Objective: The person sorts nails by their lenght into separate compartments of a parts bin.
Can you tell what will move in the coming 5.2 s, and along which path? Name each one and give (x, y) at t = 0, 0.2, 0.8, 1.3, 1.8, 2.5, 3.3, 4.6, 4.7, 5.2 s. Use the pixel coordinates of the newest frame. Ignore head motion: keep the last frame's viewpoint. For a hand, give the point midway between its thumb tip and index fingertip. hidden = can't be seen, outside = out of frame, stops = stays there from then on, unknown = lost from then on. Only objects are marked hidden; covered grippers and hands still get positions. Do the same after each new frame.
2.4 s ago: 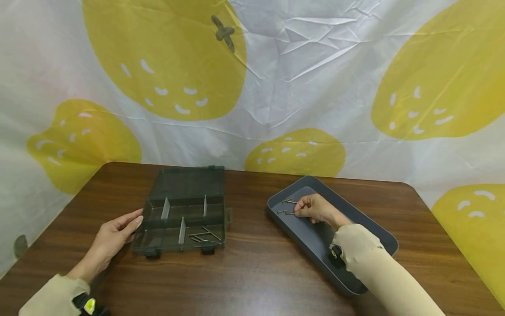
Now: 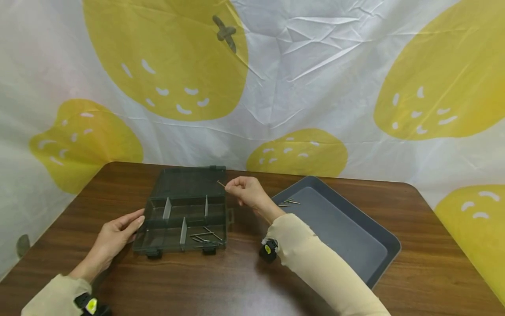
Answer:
short metal nail: (221, 183) (211, 189) (197, 200) (195, 208) hidden hidden hidden hidden hidden hidden
right hand: (231, 187) (222, 192) (209, 201) (207, 205) (206, 210) (221, 196) (290, 193) (288, 205) stops

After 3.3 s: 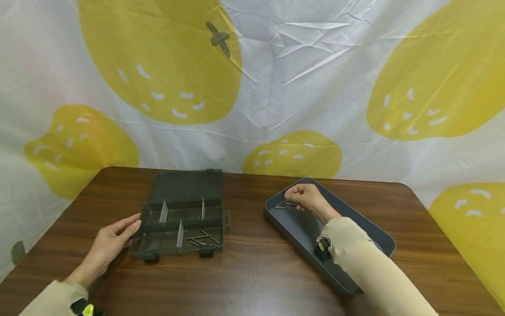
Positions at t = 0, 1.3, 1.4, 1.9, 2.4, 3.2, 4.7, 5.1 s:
short metal nail: (280, 207) (280, 207) (280, 207) (279, 208) (280, 207) (282, 201) (224, 180) (204, 189)
right hand: (286, 194) (284, 206) (285, 206) (285, 207) (286, 206) (287, 202) (233, 183) (214, 192)

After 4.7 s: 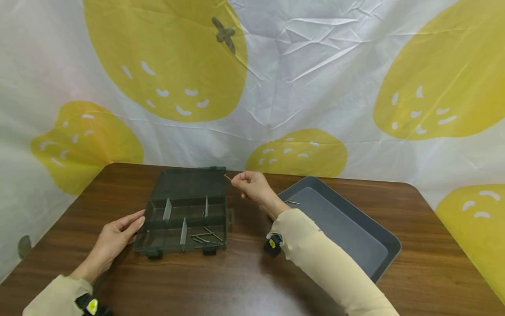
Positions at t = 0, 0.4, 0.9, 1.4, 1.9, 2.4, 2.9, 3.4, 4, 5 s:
short metal nail: (228, 178) (208, 187) (197, 195) (192, 205) (191, 209) hidden hidden hidden hidden hidden
right hand: (236, 181) (218, 190) (208, 197) (204, 204) (203, 208) (204, 207) (212, 193) (251, 174) (297, 182) (297, 201)

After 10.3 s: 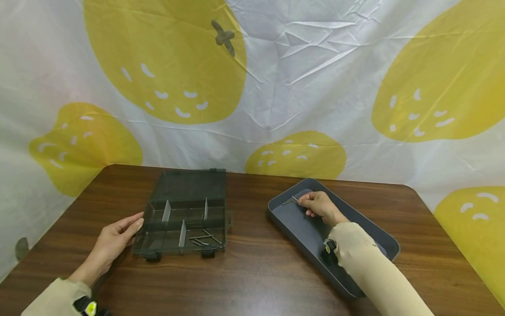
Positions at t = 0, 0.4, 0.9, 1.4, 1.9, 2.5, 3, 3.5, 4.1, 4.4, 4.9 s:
short metal nail: (296, 199) (296, 198) (297, 197) (299, 196) (299, 194) (301, 191) (301, 181) (287, 172) (258, 169) (244, 171) (223, 179)
right hand: (298, 200) (299, 200) (299, 198) (300, 197) (302, 197) (303, 193) (303, 183) (288, 176) (262, 173) (249, 176) (230, 182)

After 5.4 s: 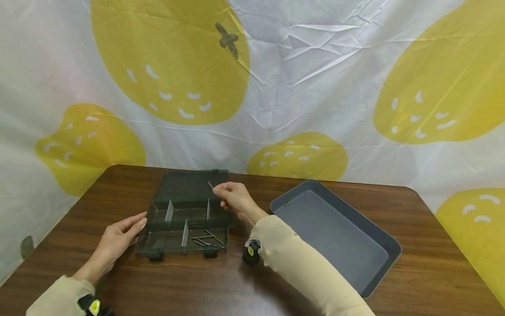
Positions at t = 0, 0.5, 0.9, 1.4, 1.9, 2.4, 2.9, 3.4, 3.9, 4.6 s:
short metal nail: (211, 185) (197, 194) (193, 202) (192, 207) hidden hidden hidden hidden hidden hidden
right hand: (219, 189) (208, 198) (205, 202) (204, 206) (205, 204) (209, 197) (216, 188) (240, 175) (273, 170) (297, 186)

